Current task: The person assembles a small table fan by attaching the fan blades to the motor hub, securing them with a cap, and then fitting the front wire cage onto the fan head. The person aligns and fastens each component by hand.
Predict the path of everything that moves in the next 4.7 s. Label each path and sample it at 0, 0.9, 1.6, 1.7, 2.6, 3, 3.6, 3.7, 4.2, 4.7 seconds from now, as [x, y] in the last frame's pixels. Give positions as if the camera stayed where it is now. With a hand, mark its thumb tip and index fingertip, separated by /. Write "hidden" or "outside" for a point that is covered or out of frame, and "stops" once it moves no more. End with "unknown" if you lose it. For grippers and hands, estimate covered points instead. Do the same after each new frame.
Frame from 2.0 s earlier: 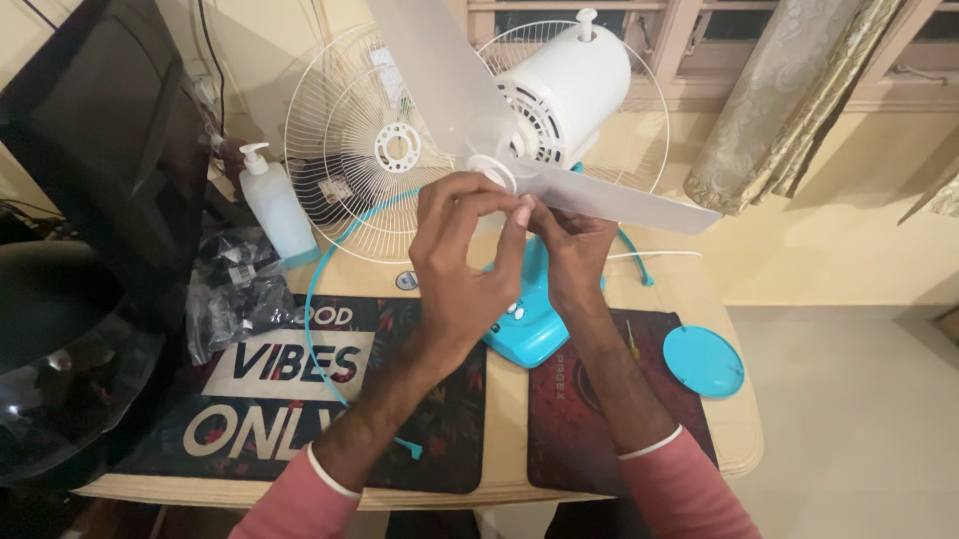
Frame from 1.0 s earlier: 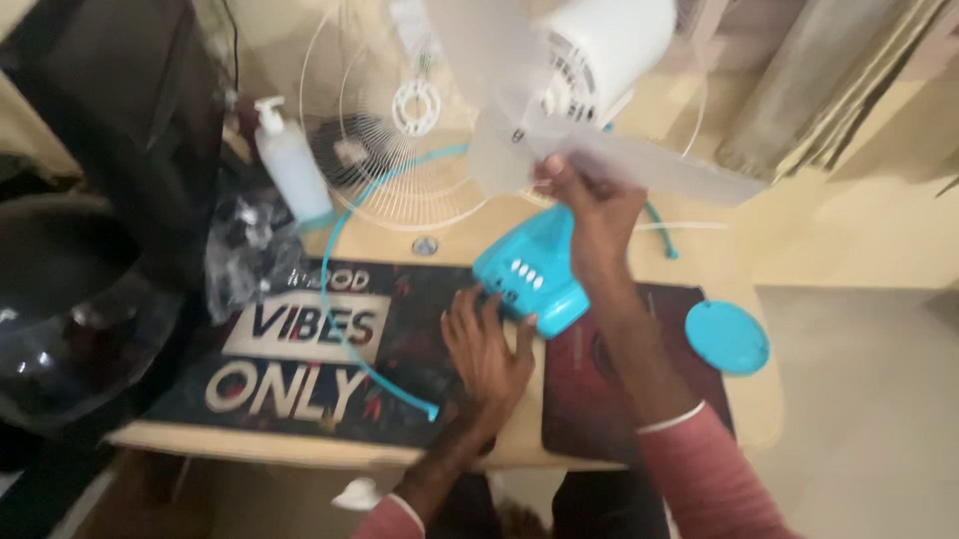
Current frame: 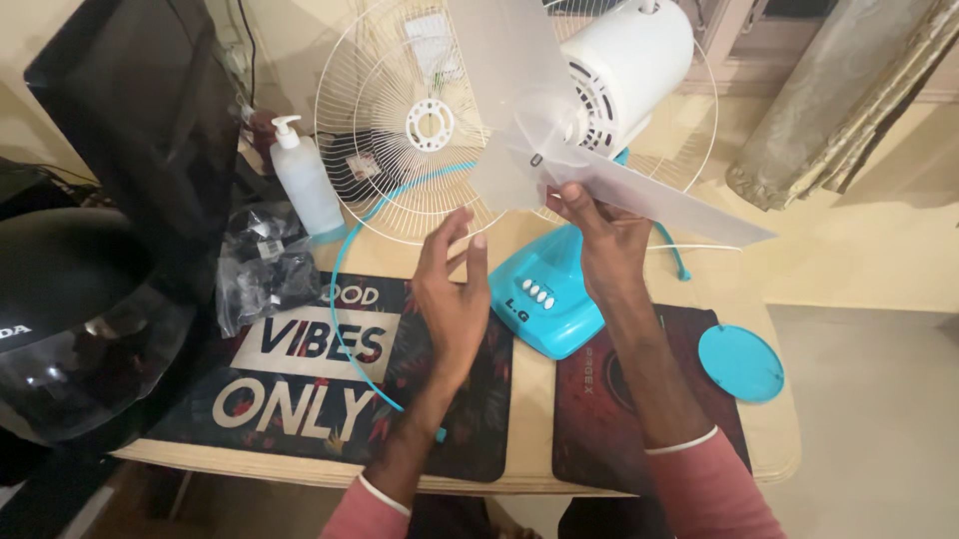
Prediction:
translucent three-blade fan propeller: [542, 147] [529, 144] [537, 151] [533, 149] [463, 211] [442, 282] [476, 296] [474, 300] [469, 307] [454, 320]
table fan body with white motor and turquoise base: [607, 142] [607, 142] [607, 142] [607, 142] [607, 142] [607, 142] [607, 142] [607, 142] [585, 170] [580, 166]
left hand: [480, 239]/[464, 212] [565, 220]/[529, 172] [528, 164]/[456, 100] [528, 164]/[462, 103] [444, 221]/[417, 184] [387, 279]/[405, 233] [430, 300]/[436, 286] [426, 307]/[433, 293] [432, 312]/[432, 330] [571, 226]/[527, 148]
right hand: [568, 187]/[573, 164] [564, 186]/[568, 160] [568, 190]/[573, 160] [568, 191]/[573, 160] [496, 254]/[496, 237] [468, 331]/[460, 297] [534, 318]/[497, 292] [571, 275]/[574, 247] [557, 220]/[602, 202] [552, 219]/[593, 184]

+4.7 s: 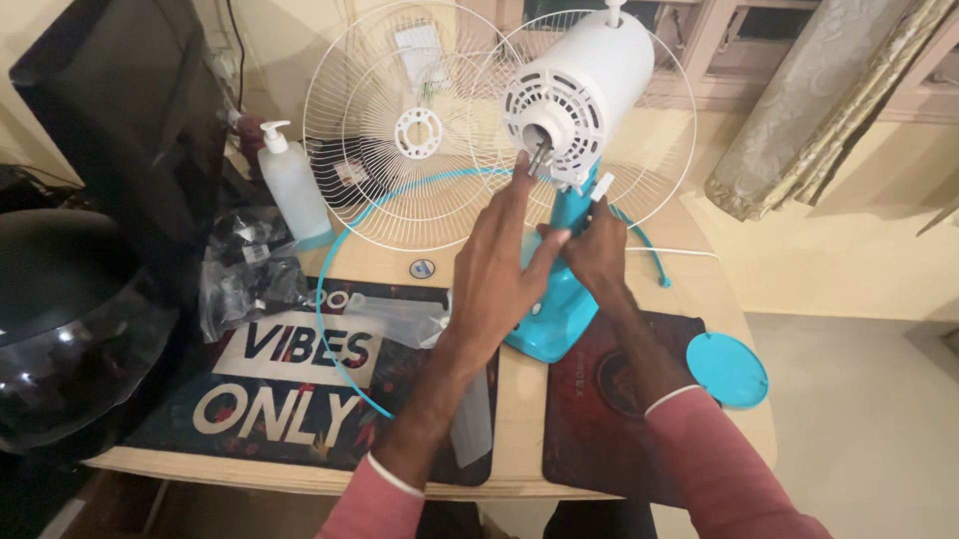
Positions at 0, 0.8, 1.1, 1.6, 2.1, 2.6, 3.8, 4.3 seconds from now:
white wire rear grille with mounting ring: [418, 133] [418, 133] [418, 133] [418, 133] [418, 133] [418, 133] [412, 132] [392, 127]
white wire front grille: [584, 126] [583, 122] [587, 124] [619, 116] [590, 115] [575, 125] stops
left hand: [561, 233]/[520, 157] [558, 253]/[538, 198] [568, 278]/[567, 233] [563, 299]/[562, 258] [555, 305]/[558, 271] [552, 303]/[553, 275] [469, 335]/[467, 311] [463, 332]/[462, 308]
right hand: [541, 229]/[581, 196] [645, 194]/[655, 197] [647, 188]/[651, 186] [675, 184]/[683, 181] [651, 177]/[655, 176] [631, 190]/[637, 197] [488, 173]/[518, 177] [460, 145]/[490, 134]

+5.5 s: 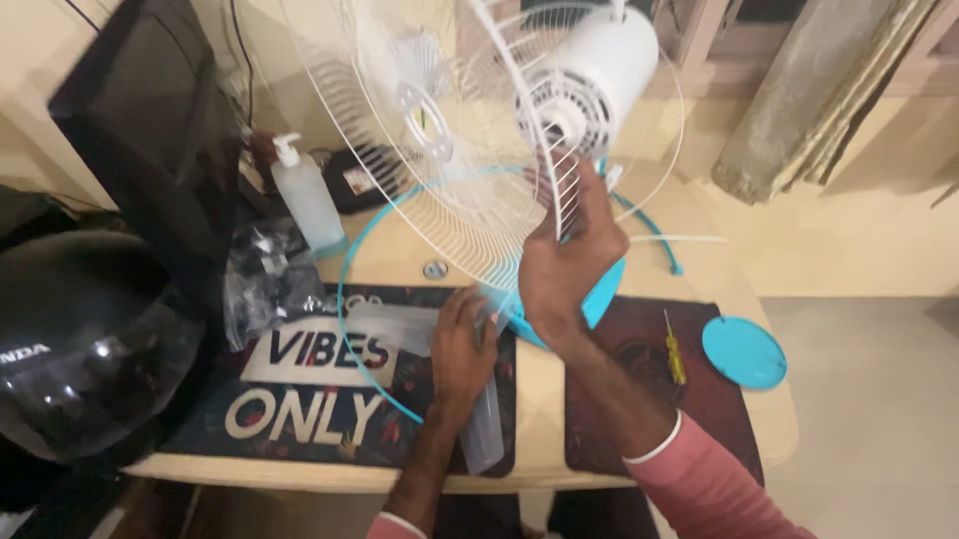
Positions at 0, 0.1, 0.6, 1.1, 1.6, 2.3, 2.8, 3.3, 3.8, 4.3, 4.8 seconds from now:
white wire rear grille with mounting ring: [426, 120] [429, 120] [443, 128] [455, 127] [497, 175] [529, 170] [543, 146] [546, 131] [549, 133] stops
left hand: [493, 317]/[482, 300] [492, 315]/[484, 300] [484, 316]/[480, 303] [425, 272]/[398, 255] [364, 218]/[359, 213] [393, 213]/[383, 207] [411, 184]/[399, 178] [416, 174]/[405, 171] [447, 175]/[414, 161] [528, 153]/[520, 151] [556, 152]/[548, 155]
right hand: [550, 184]/[559, 149] [562, 183]/[575, 152] [587, 177]/[597, 150] [623, 180]/[626, 157] [700, 240]/[702, 219] [731, 221]/[734, 203] [738, 203]/[742, 184] [741, 183]/[742, 166] [746, 184]/[746, 171] [743, 179]/[748, 164] [736, 154]/[741, 143]

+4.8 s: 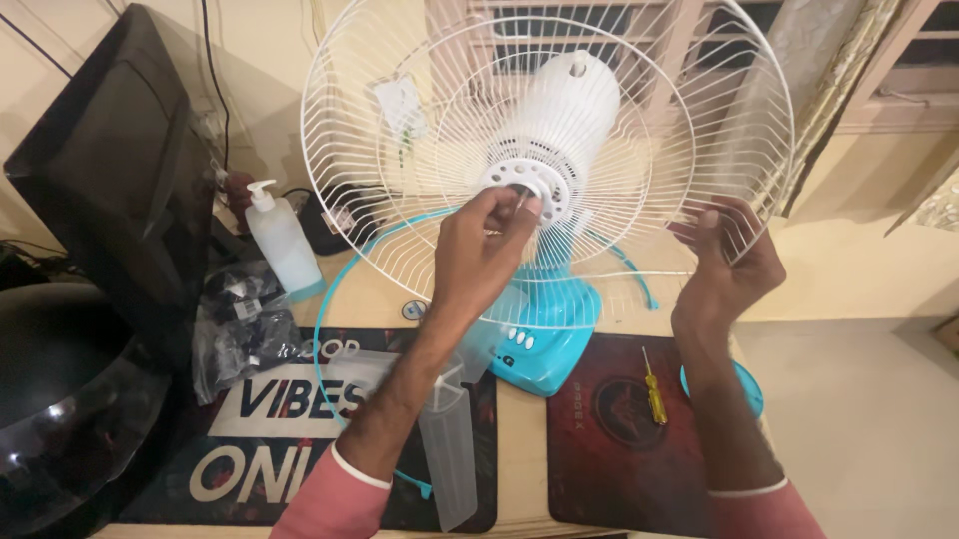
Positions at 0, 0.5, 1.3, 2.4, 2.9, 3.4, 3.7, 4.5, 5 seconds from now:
white wire rear grille with mounting ring: [529, 190] [527, 194] [524, 185] [517, 198] [520, 197] [528, 206] [527, 202] stops
left hand: [531, 206]/[525, 207] [517, 182]/[532, 195] [537, 195]/[523, 192] [539, 206]/[516, 197] [542, 212]/[498, 178] [547, 210]/[493, 178] [535, 213]/[496, 178] [550, 234]/[507, 174] [549, 230]/[493, 167]
right hand: [708, 207]/[712, 196] [709, 211]/[712, 199] [735, 224]/[703, 218] [597, 139]/[607, 88] [586, 154]/[615, 87] [582, 127]/[588, 67] [589, 122]/[577, 76] [610, 113]/[571, 90] [623, 100]/[571, 87]

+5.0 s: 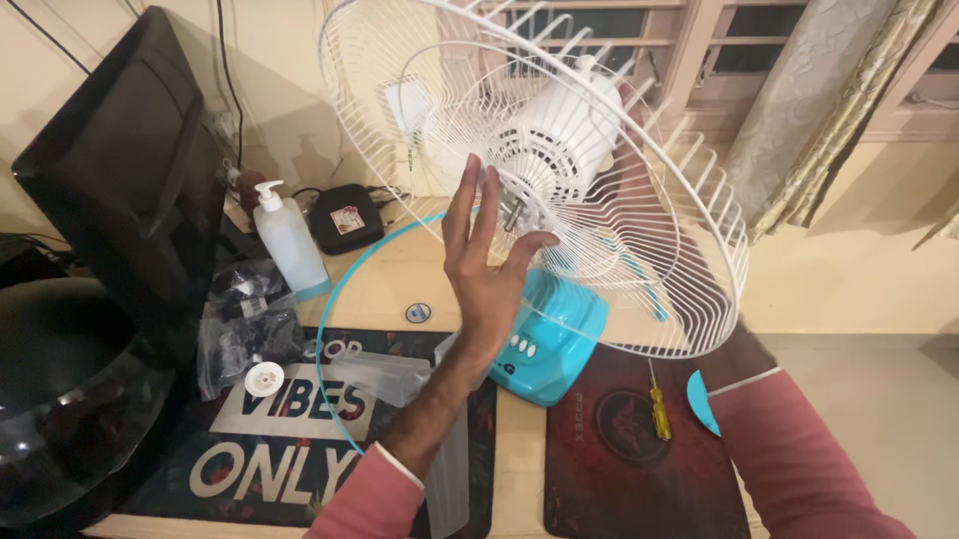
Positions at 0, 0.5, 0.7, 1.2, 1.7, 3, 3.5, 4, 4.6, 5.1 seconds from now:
white wire rear grille with mounting ring: [521, 207] [521, 186] [528, 182] [533, 182] [541, 186] [518, 207] [519, 220] [501, 240] [501, 243] [497, 254]
left hand: [549, 235]/[491, 172] [540, 208]/[503, 149] [557, 192]/[510, 134] [561, 206]/[518, 143] [580, 212]/[518, 157] [565, 229]/[480, 183] [519, 222]/[498, 211] [513, 225]/[487, 198] [514, 230]/[495, 213] [507, 238]/[484, 221]
right hand: [628, 105]/[578, 92] [630, 96]/[573, 87] [631, 98]/[574, 90] [630, 98]/[572, 94] [672, 142]/[632, 115] [607, 211]/[650, 109] [573, 223]/[634, 91] [567, 226]/[631, 85] stops

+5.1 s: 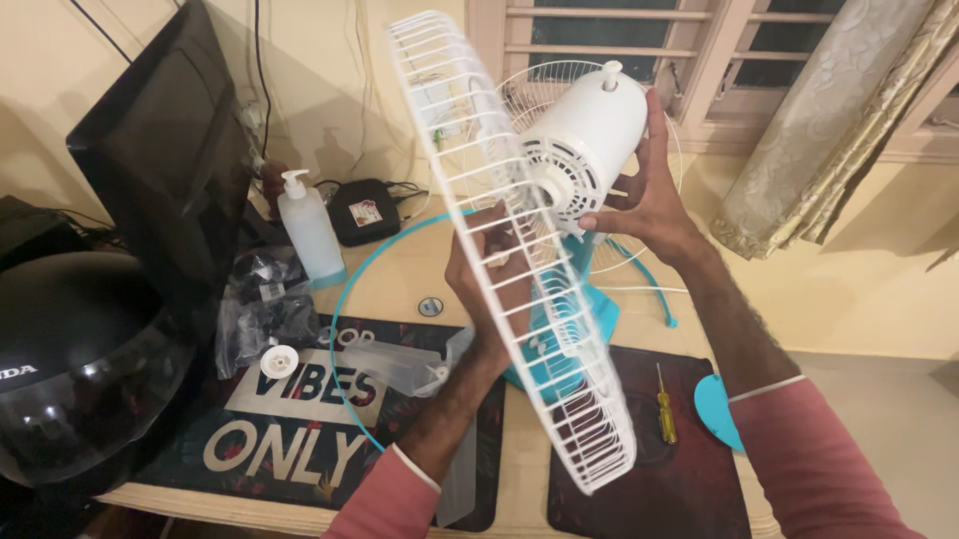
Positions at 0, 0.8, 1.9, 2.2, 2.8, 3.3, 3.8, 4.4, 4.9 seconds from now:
white wire rear grille with mounting ring: [518, 247] [450, 244] [421, 147] [431, 166] [459, 177] [464, 185] [464, 179] [470, 185] [470, 185]
left hand: [529, 232]/[507, 214] [445, 226]/[431, 211] [407, 159]/[405, 142] [429, 155]/[423, 138] [469, 181]/[469, 149] [474, 180]/[476, 164] [480, 176]/[482, 164] [570, 204]/[534, 159] [574, 206]/[526, 167]

